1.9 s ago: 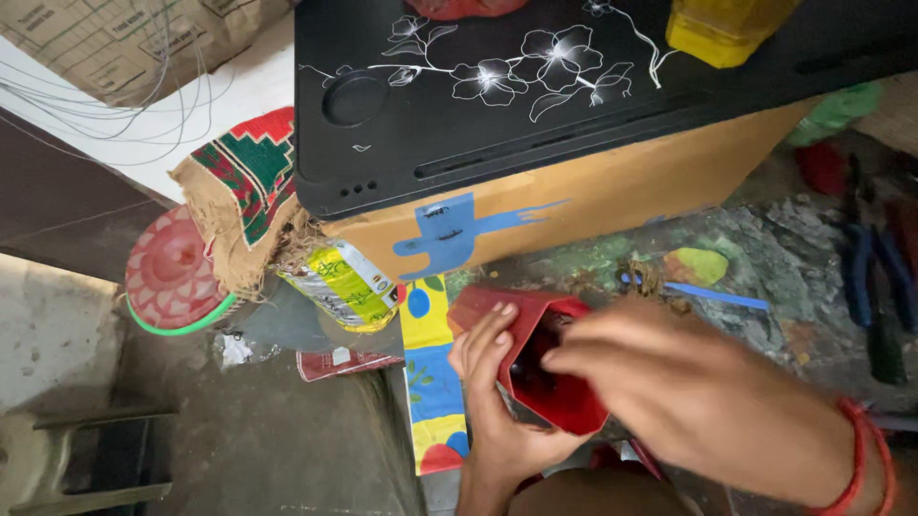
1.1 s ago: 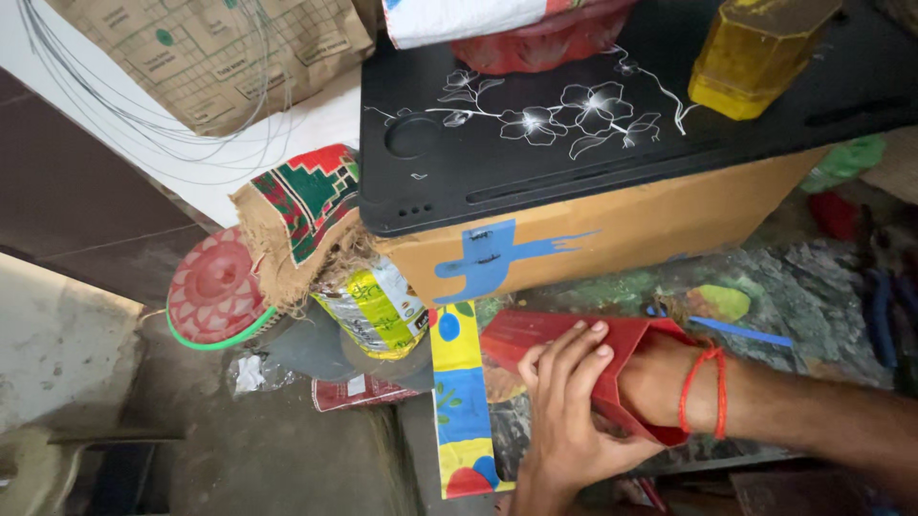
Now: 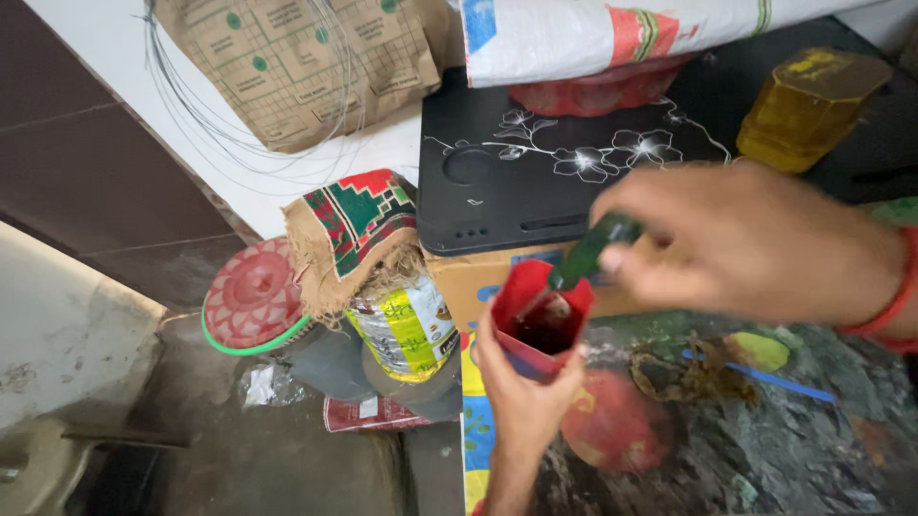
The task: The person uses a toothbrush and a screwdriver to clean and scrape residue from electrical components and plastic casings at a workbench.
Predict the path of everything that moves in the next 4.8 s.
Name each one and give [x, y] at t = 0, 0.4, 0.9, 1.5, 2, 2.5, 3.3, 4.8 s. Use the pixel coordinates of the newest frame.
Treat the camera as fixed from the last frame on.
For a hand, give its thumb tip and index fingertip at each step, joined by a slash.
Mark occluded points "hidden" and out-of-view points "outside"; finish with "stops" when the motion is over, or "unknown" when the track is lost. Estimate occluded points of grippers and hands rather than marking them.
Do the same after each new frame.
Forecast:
red hexagonal plastic container: [539, 327] [520, 306] [503, 314] stops
green-handled screwdriver: [571, 269] [671, 221] [695, 370] [633, 410] [638, 417] [659, 413] stops
blue toothbrush: [767, 377] [767, 377] [767, 377] [767, 377] [767, 377] [767, 377] [743, 385] [739, 367]
dirty brown rag: [696, 377] [696, 377] [696, 377] [696, 377] [672, 357] [754, 298] [723, 331] [723, 331]
left hand: [578, 350]/[489, 303] [565, 335]/[474, 286] [685, 417]/[664, 384] [664, 459]/[658, 454] [665, 470]/[658, 468] [683, 462]/[671, 453] [670, 454]/[659, 446] [657, 457]/[635, 434]
right hand: [609, 274]/[600, 224] [807, 170]/[767, 178] [725, 410]/[695, 415] [707, 411]/[717, 389] [680, 387]/[677, 378] [790, 309]/[781, 301] [750, 402]/[746, 393] [746, 397]/[721, 366]

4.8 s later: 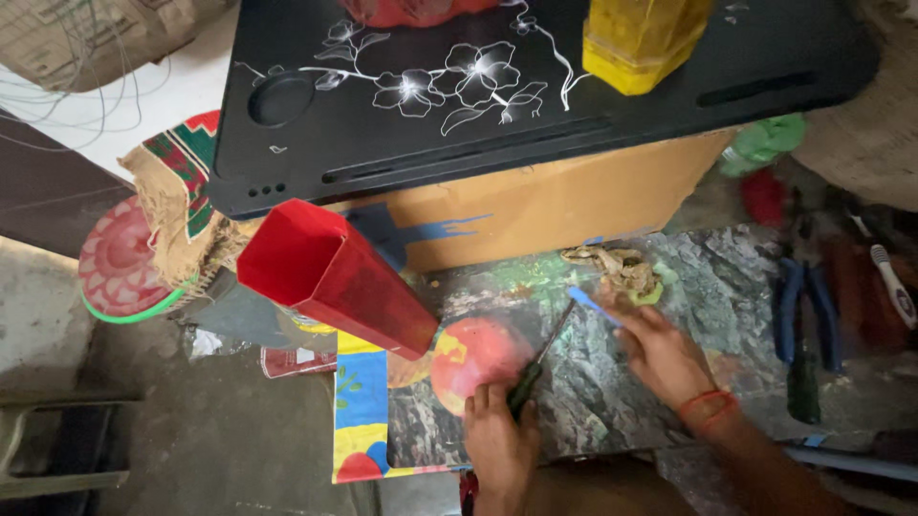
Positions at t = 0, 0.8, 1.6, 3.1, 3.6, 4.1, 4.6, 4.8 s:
green-handled screwdriver: [538, 361] [530, 349] [529, 344] [517, 345] [517, 348] [522, 340] [514, 348] [512, 342]
blue toothbrush: [605, 315] [578, 352] [564, 343] [536, 373] [535, 376] [514, 389] [520, 374] [520, 382]
left hand: [529, 406]/[509, 384] [514, 397]/[497, 378] [501, 407]/[484, 378] [469, 383]/[467, 374] [487, 396]/[477, 369] [487, 392]/[481, 371] [487, 394]/[481, 371] [485, 385]/[481, 373]
right hand: [624, 339]/[604, 307] [601, 368]/[591, 344] [584, 361]/[575, 338] [558, 399]/[550, 366] [561, 400]/[552, 368] [544, 413]/[536, 384] [549, 401]/[541, 366] [546, 404]/[541, 374]

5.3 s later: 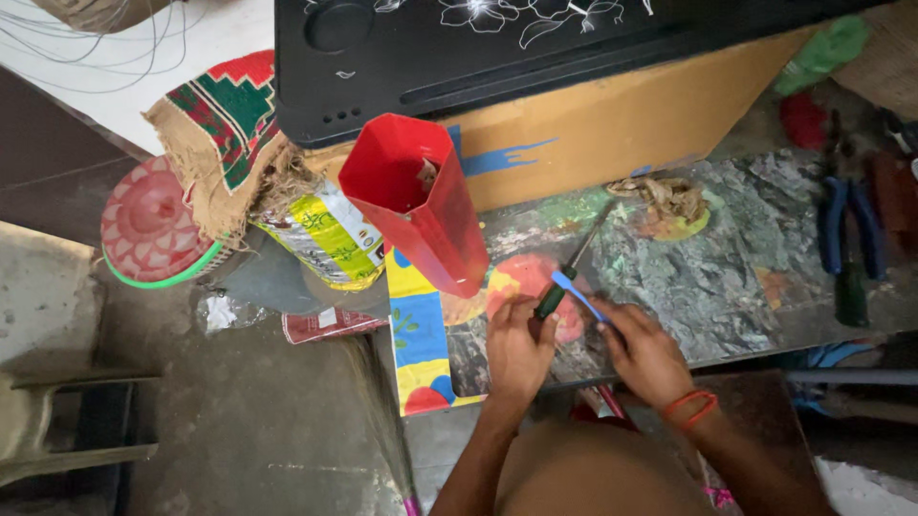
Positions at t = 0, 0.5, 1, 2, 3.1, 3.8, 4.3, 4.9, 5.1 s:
green-handled screwdriver: [571, 267] [570, 262] [564, 262] [559, 253] [556, 256] [551, 283] [552, 285] stops
blue toothbrush: [585, 302] [580, 319] [577, 318] [578, 299] [590, 262] [664, 267] stops
dirty brown rag: [661, 196] [661, 196] [661, 196] [661, 196] [661, 196] [653, 198] [579, 239] [553, 267] [572, 257]
left hand: [551, 318]/[538, 303] [546, 318]/[532, 304] [542, 315]/[533, 303] [548, 318]/[525, 299] [540, 312]/[529, 316] [546, 340]/[518, 335] [545, 344]/[522, 331] [549, 347]/[526, 331] [548, 345]/[531, 330]
right hand: [604, 330]/[596, 302] [606, 346]/[593, 316] [606, 341]/[591, 312] [604, 327]/[591, 300] [616, 293]/[602, 262] [665, 208]/[676, 182] [600, 230]/[594, 205] [560, 286]/[552, 272] [588, 258]/[587, 239]

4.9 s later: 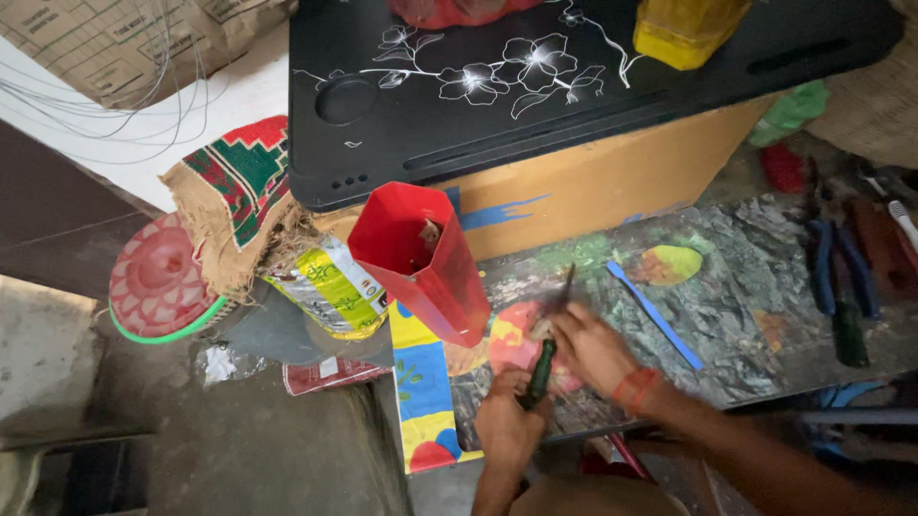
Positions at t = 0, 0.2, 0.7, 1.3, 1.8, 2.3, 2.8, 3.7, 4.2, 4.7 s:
green-handled screwdriver: [551, 338] [554, 336] [554, 332] [553, 332] [548, 326] [541, 328] [536, 329] [533, 328] [538, 335] [546, 334]
dirty brown rag: [549, 315] [567, 304] [566, 322] [567, 293] [584, 324] [540, 326] [535, 333] [539, 329] [556, 330] [547, 337]
left hand: [550, 395]/[527, 379] [548, 393]/[531, 378] [537, 386]/[526, 361] [546, 395]/[525, 376] [535, 382]/[516, 365] [535, 384]/[524, 373] [539, 388]/[519, 372] [546, 392]/[521, 374] [547, 390]/[524, 378] [532, 386]/[518, 373]
right hand: [557, 334]/[549, 321] [582, 306]/[579, 287] [572, 318]/[568, 303] [575, 311]/[564, 296] [596, 331]/[603, 310] [557, 345]/[550, 320] [544, 348]/[530, 326] [555, 350]/[544, 332] [570, 343]/[566, 326] [551, 363]/[542, 335]

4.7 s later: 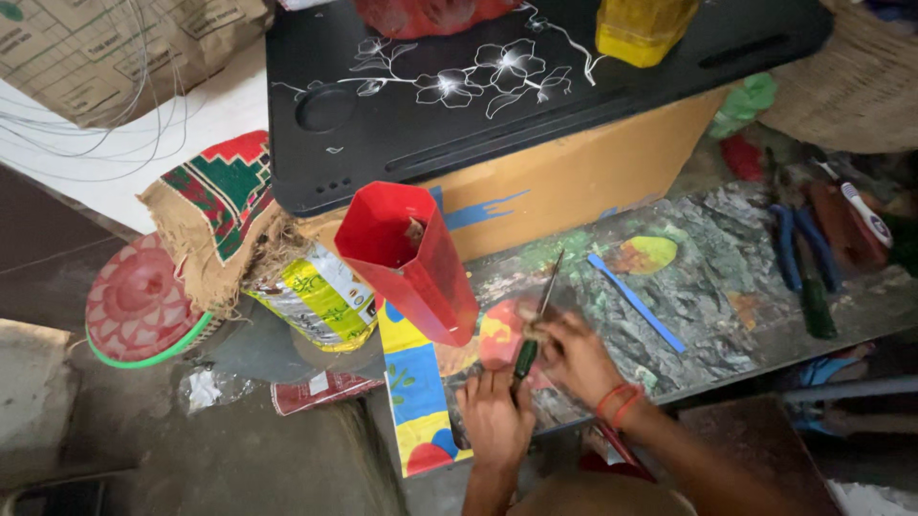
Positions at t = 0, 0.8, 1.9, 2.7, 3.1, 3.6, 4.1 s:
dirty brown rag: [536, 331] [539, 325] [556, 296] [536, 339] [532, 378] [515, 347] [605, 260]
left hand: [525, 381]/[511, 370] [526, 380]/[501, 355] [517, 385]/[498, 366] [517, 386]/[494, 360] [518, 395]/[499, 362] [524, 390]/[503, 364] [529, 379]/[509, 353]
right hand: [542, 357]/[532, 331] [555, 328]/[556, 316] [570, 303]/[562, 288] [542, 338]/[544, 308] [526, 382]/[520, 376] [526, 377]/[512, 355] [616, 268]/[609, 251]

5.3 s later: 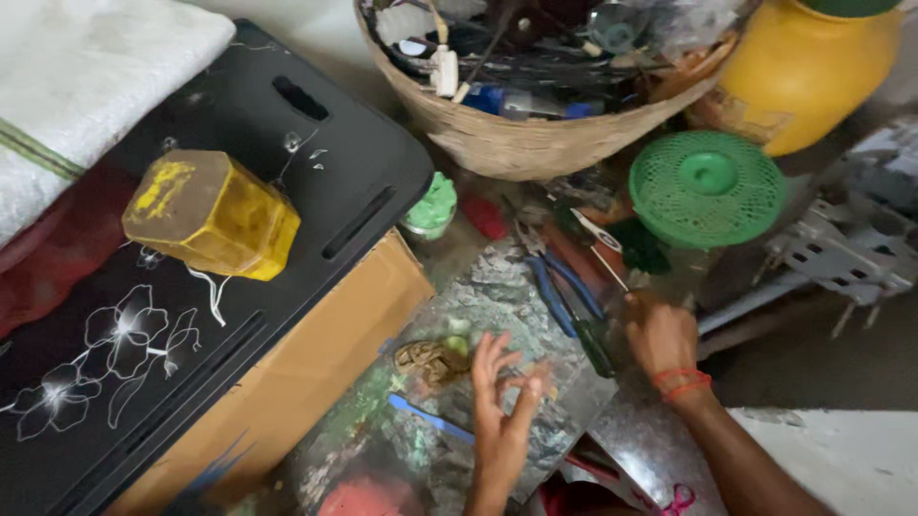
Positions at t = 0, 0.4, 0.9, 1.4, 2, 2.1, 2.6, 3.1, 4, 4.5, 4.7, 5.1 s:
green-handled screwdriver: hidden hidden hidden hidden hidden hidden hidden hidden [185, 498] [368, 435] [371, 475] [398, 503]
left hand: [533, 381]/[488, 333] [530, 395]/[501, 358] outside/[394, 505] outside outside outside outside outside outside outside outside outside
right hand: [630, 304]/[631, 299] [607, 277]/[626, 279] [420, 392]/[426, 370] outside outside outside outside/[387, 512] outside [255, 481]/[245, 437] [423, 448]/[420, 452] [427, 494]/[414, 507] [455, 508]/outside

